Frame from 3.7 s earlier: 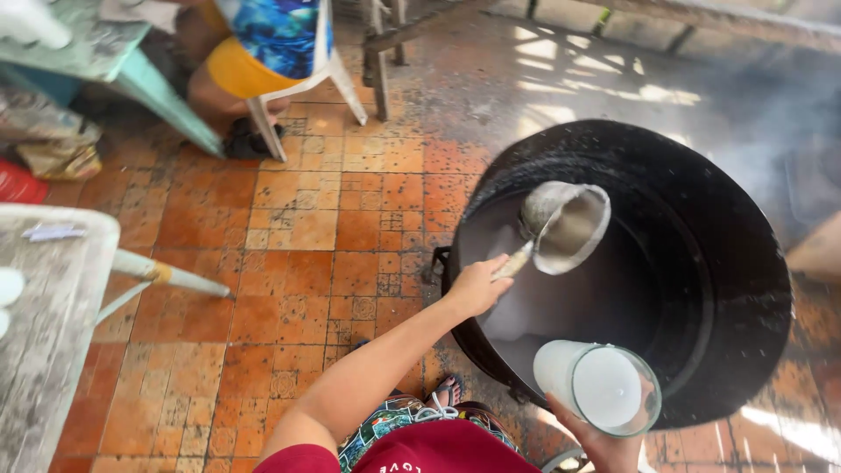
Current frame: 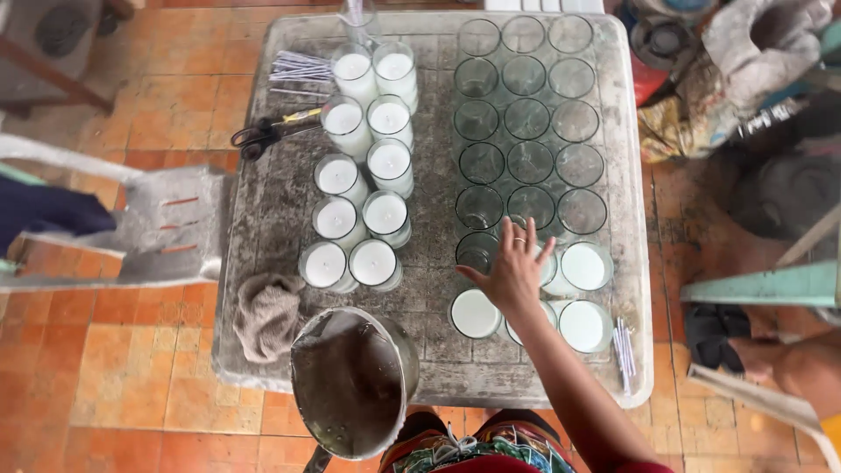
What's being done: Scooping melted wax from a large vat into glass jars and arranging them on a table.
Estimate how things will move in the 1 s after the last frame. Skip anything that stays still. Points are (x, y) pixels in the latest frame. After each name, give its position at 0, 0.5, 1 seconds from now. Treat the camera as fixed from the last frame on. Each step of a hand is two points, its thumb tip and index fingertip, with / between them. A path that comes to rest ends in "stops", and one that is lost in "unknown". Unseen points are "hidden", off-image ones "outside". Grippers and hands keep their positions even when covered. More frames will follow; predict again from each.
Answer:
empty glass jar: (477, 255) (477, 255) outside
right hand: (456, 273)/(502, 221) (447, 285)/(482, 224) outside

